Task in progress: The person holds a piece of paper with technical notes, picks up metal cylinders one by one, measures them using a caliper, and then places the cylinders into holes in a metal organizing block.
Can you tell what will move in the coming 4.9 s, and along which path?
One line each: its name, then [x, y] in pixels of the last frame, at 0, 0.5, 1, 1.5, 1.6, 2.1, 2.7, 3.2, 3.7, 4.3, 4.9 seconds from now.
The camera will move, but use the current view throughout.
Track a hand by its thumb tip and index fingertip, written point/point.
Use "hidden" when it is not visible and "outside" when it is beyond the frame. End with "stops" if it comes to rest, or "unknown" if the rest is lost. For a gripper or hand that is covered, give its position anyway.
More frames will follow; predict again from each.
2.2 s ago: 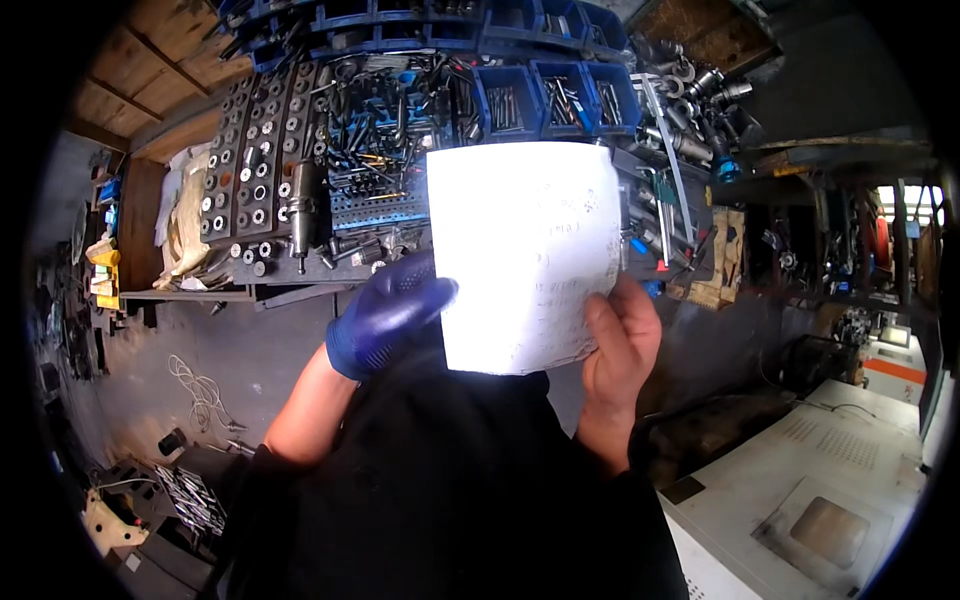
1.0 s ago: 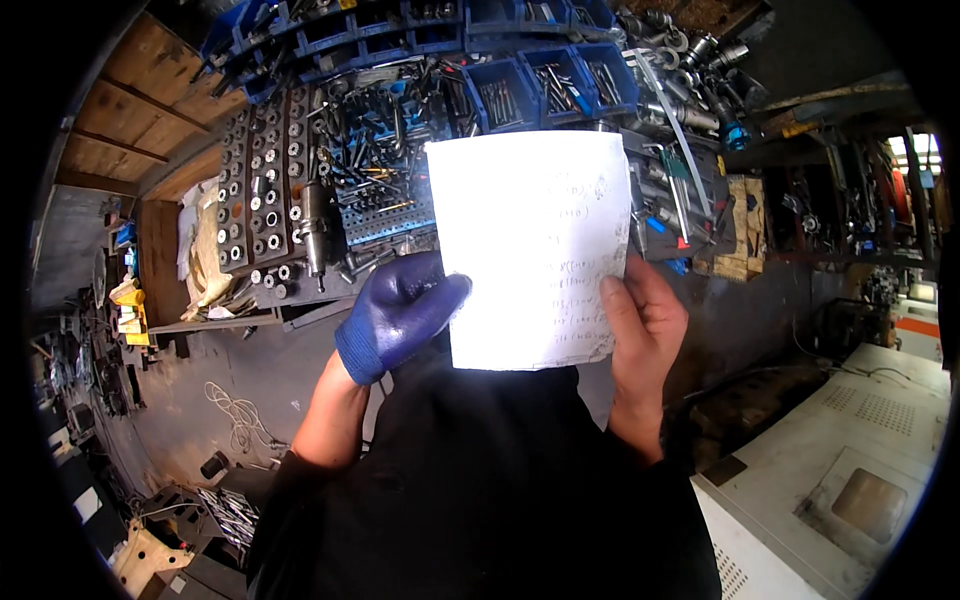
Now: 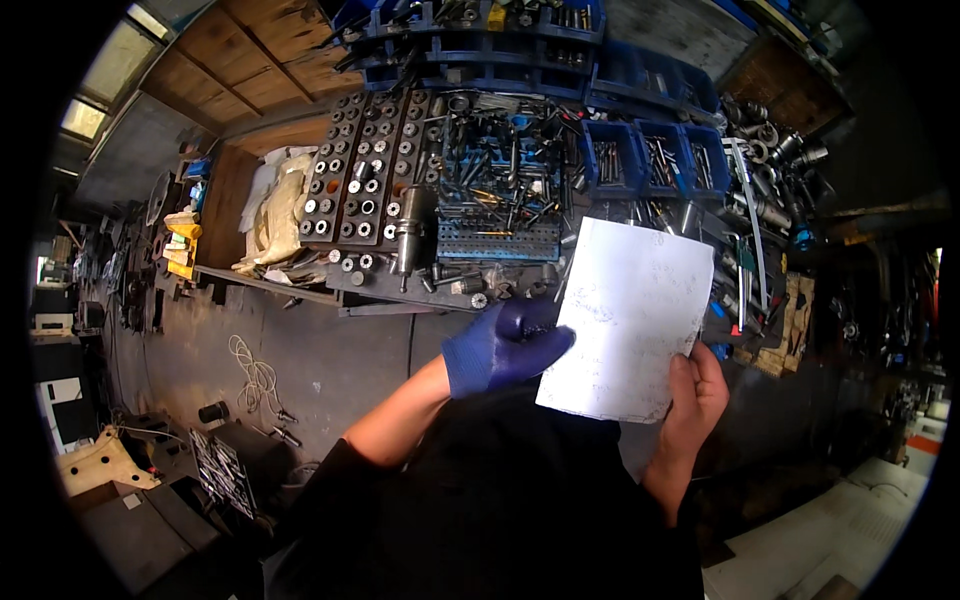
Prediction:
white paper with handwritten notes: [630, 319] [622, 323] [618, 321] [616, 323] [625, 323] [691, 331] [724, 340] [713, 296] [695, 276] [705, 280] [696, 289]
thick steel milling cutter with toothed head: hidden hidden hidden hidden hidden hidden hidden [522, 98] [524, 172] [526, 165] [493, 180]
left hand: [570, 342]/[571, 340] [565, 350]/[575, 334] [562, 347]/[566, 338] [559, 351]/[562, 343] [565, 351]/[572, 343] [517, 170]/[527, 156] [526, 57]/[531, 61] [517, 105]/[537, 113] [543, 266]/[567, 198] [547, 271]/[570, 194] [545, 298]/[537, 236]
right hand: [677, 358]/[679, 337] [676, 358]/[673, 343] [672, 361]/[671, 345] [671, 363]/[670, 344] [674, 365]/[673, 346] [717, 373]/[714, 357] [732, 398]/[732, 381] [733, 350]/[728, 331] [731, 321]/[724, 302] [736, 322]/[729, 301] [730, 327]/[724, 308]

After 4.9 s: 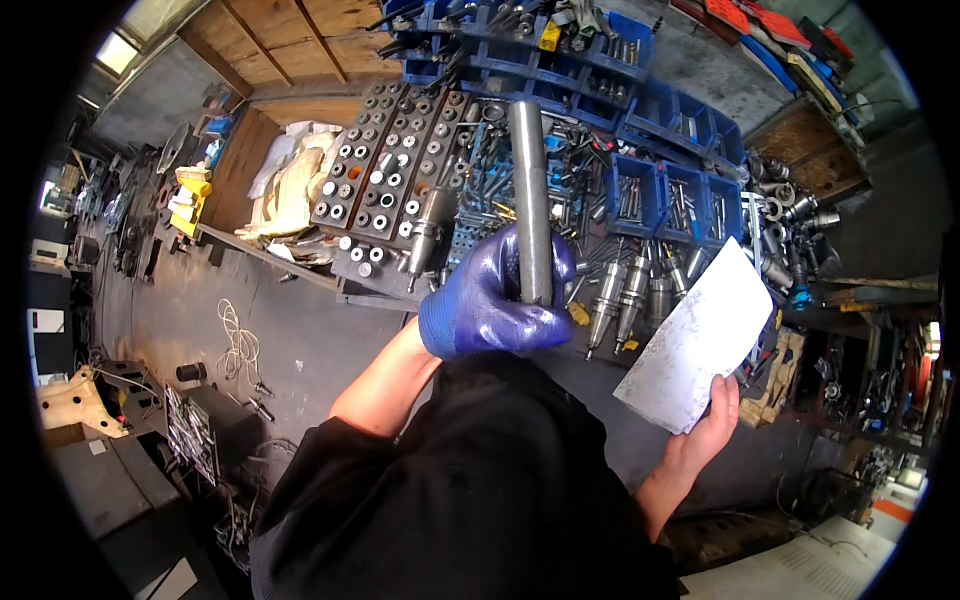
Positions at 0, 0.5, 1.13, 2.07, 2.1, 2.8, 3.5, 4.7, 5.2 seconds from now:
white paper with handwritten notes: [699, 339] [695, 336] [691, 335] [644, 282] stops
steel vernier caliper: [754, 243] [754, 243] [754, 243] [754, 243] [754, 243] [756, 234] [808, 231] [657, 382] [650, 403]
thick steel milling cutter with toothed head: [533, 207] [523, 208] [498, 199] [575, 308] [590, 316] [670, 405] [586, 410] [556, 422] [550, 418]
left hand: [564, 330]/[565, 269] [566, 307]/[549, 279] [514, 226]/[529, 232] [582, 358]/[593, 254] [590, 363]/[600, 260] [649, 445]/[660, 369] [599, 425]/[623, 396] [552, 432]/[570, 416] [545, 424]/[562, 407]
right hand: [721, 377]/[719, 358] [720, 374]/[718, 358] [708, 373]/[706, 356] [670, 302]/[673, 293] [671, 301]/[675, 292] [743, 243]/[751, 241] [804, 250]/[817, 229] [661, 377]/[669, 338] [646, 396]/[652, 358]

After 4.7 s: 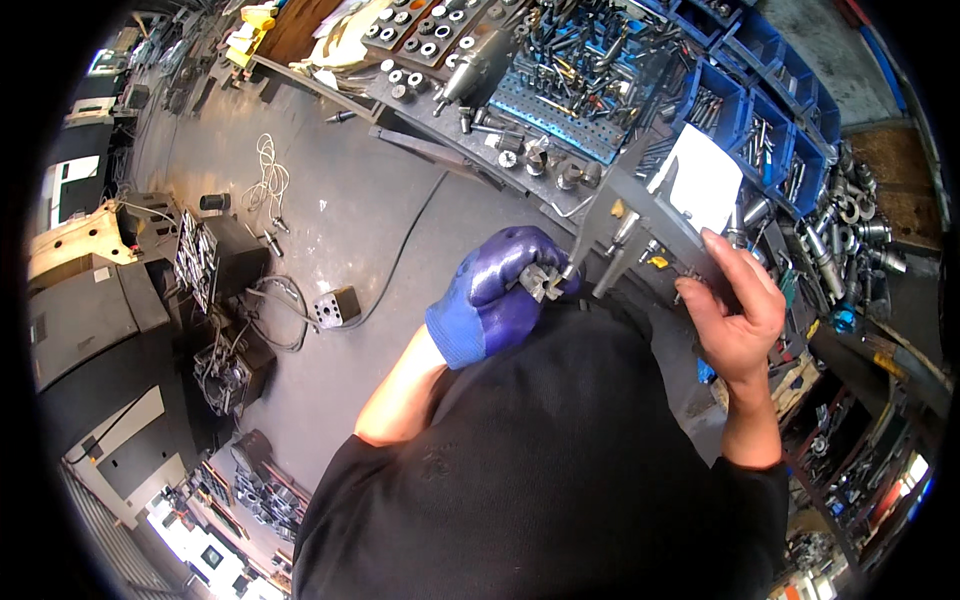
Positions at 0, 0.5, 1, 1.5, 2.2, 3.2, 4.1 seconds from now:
steel vernier caliper: [682, 244] [652, 253] [663, 245] [677, 256] [741, 223] [699, 250] [717, 284]
thick steel milling cutter with toothed head: [537, 282] [533, 278] [527, 280] [538, 279] outside outside hidden
left hand: [528, 295]/[556, 280] [525, 285]/[551, 267] [528, 275]/[550, 264] [533, 283]/[557, 273] outside outside outside
right hand: [684, 282]/[709, 230] [659, 294]/[682, 241] [657, 298]/[683, 240] [666, 296]/[692, 246] [726, 275]/[739, 258] [665, 299]/[688, 293] [676, 328]/[698, 322]

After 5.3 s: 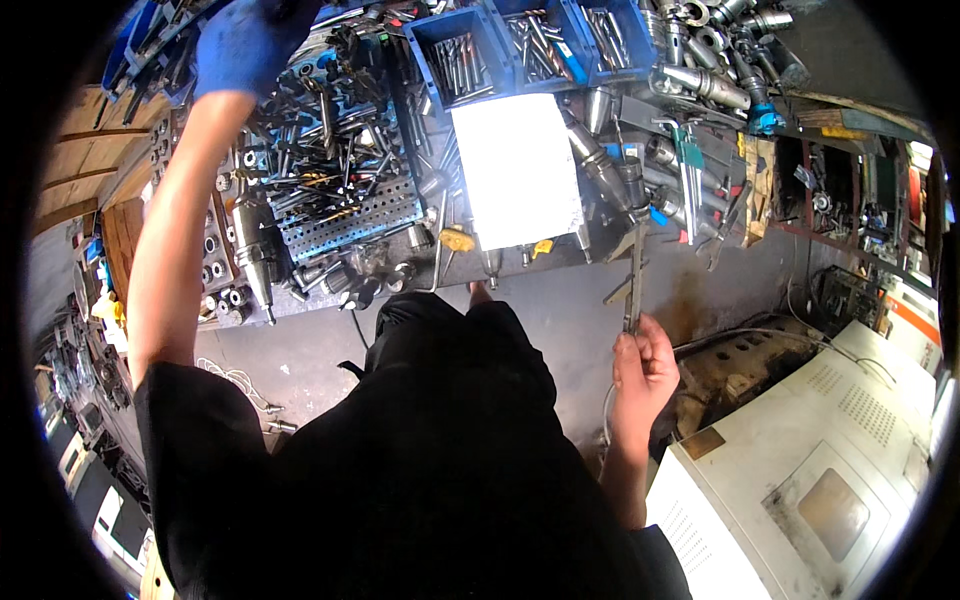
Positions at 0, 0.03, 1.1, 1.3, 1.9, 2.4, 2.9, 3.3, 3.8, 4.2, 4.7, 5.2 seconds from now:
steel vernier caliper: [634, 292] [635, 292] [661, 307] [666, 307] [678, 304] [697, 311] [698, 303] [697, 314] [702, 308] [684, 322] [686, 305] [677, 301]
slender tapered steel cutter bar: hidden hidden [474, 327] [473, 323] [485, 355] [496, 363] [493, 355] [491, 364] [492, 364] [515, 358] [542, 334] [541, 330]
left hand: outside [305, 1]/outside [375, 345]/[400, 287] [378, 344]/[395, 288] [374, 370]/[394, 393] [372, 358]/[399, 394] [377, 353]/[404, 376] [366, 349]/[397, 392] [361, 341]/[374, 409] [411, 350]/[429, 408] [470, 352]/[477, 366] [468, 339]/[465, 364]
right hand: [620, 341]/[636, 317] [621, 339]/[637, 315] [610, 328]/[596, 315] [609, 324]/[598, 323] [615, 314]/[611, 322] [630, 293]/[618, 318] [624, 284]/[617, 287] [627, 290]/[614, 314] [617, 299]/[617, 293] [620, 301]/[622, 334] [629, 296]/[623, 310] [620, 298]/[620, 318]

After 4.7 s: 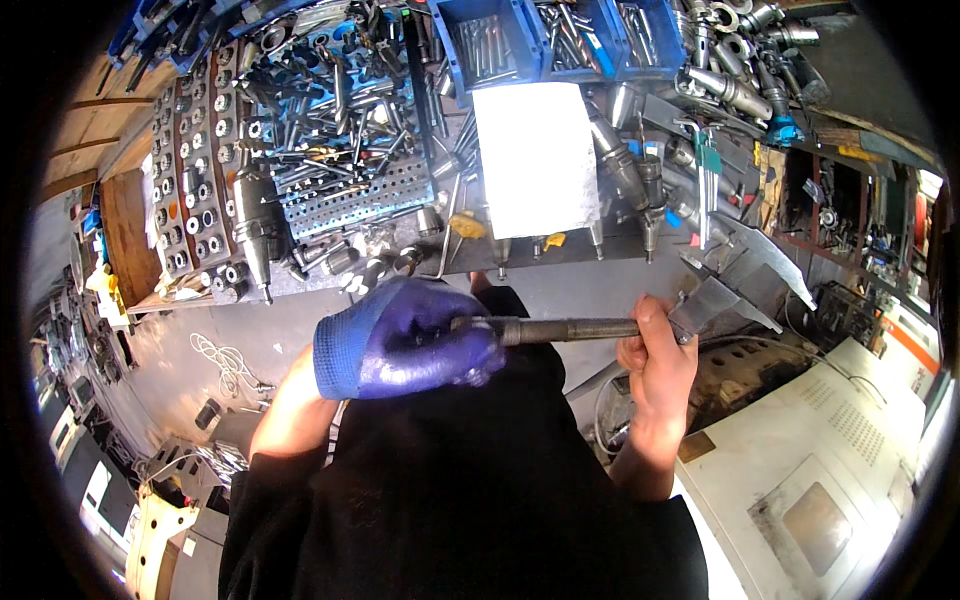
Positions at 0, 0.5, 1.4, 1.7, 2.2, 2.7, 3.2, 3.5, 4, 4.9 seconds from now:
steel vernier caliper: [701, 310] [692, 306] [705, 325] [718, 326] [718, 309] [719, 317] [722, 318] [701, 303] [693, 299] [703, 349]
slender tapered steel cutter bar: [555, 330] [554, 326] [543, 330] [509, 344] [483, 340] [480, 363] [478, 336] [504, 325] [500, 327] [488, 366]
left hand: [482, 346]/[487, 361] [480, 332]/[474, 358] [447, 324]/[447, 365] [375, 323]/[391, 389] [325, 342]/[365, 378] [336, 383]/[377, 417] [411, 404]/[413, 367] [434, 400]/[438, 359] [424, 402]/[431, 346] [369, 376]/[388, 395]
right hand: [644, 297]/[636, 311] [635, 299]/[633, 319] [652, 315]/[647, 306] [654, 314]/[643, 307] [639, 305]/[633, 296] [638, 318]/[629, 308] [645, 317]/[638, 305] [646, 302]/[638, 289] [630, 311]/[621, 293] [631, 341]/[624, 340]

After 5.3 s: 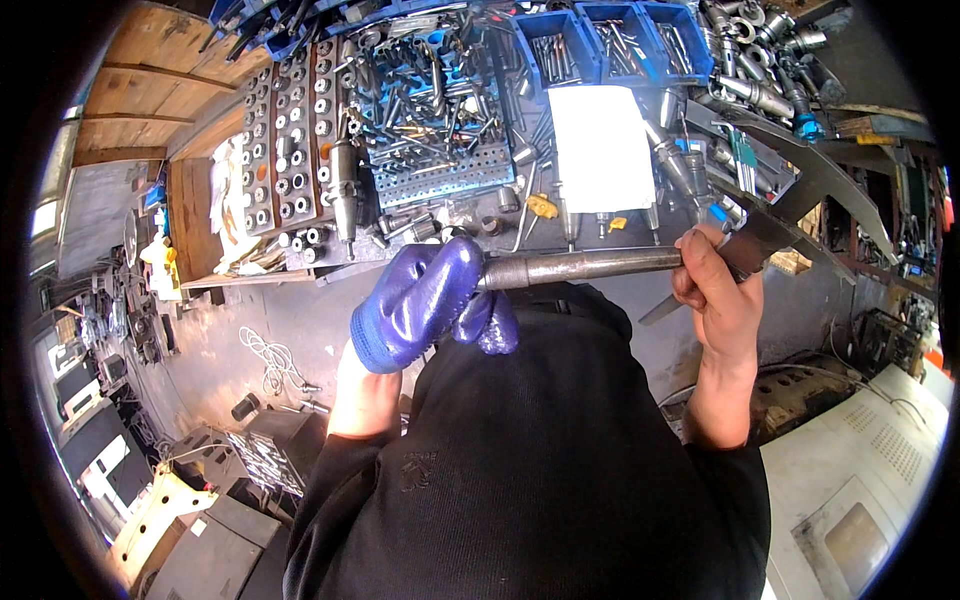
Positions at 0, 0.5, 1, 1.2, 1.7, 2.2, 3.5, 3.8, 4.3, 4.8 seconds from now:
steel vernier caliper: [749, 249] [754, 250] [750, 249] [741, 257] [718, 257] [703, 268] [702, 265] [698, 258] [693, 246] [688, 223]
slender tapered steel cutter bar: [576, 265] [583, 264] [585, 256] [586, 261] [569, 255] [525, 252] [349, 224] [337, 241] [305, 243] [277, 268]
left hand: [455, 231]/[465, 319] [472, 245]/[480, 308] [483, 243]/[489, 297] [501, 261]/[508, 272] [516, 276]/[527, 243] [500, 281]/[498, 266] [252, 183]/[300, 157] [266, 183]/[322, 151] [290, 226]/[292, 211] [267, 259]/[258, 247]
right hand: [688, 240]/[677, 241] [695, 245]/[684, 245] [695, 244]/[684, 254] [686, 255]/[677, 261] [668, 260]/[666, 268] [670, 262]/[657, 283] [670, 258]/[660, 284] [666, 259]/[656, 283] [660, 248]/[654, 274] [656, 220]/[653, 247]

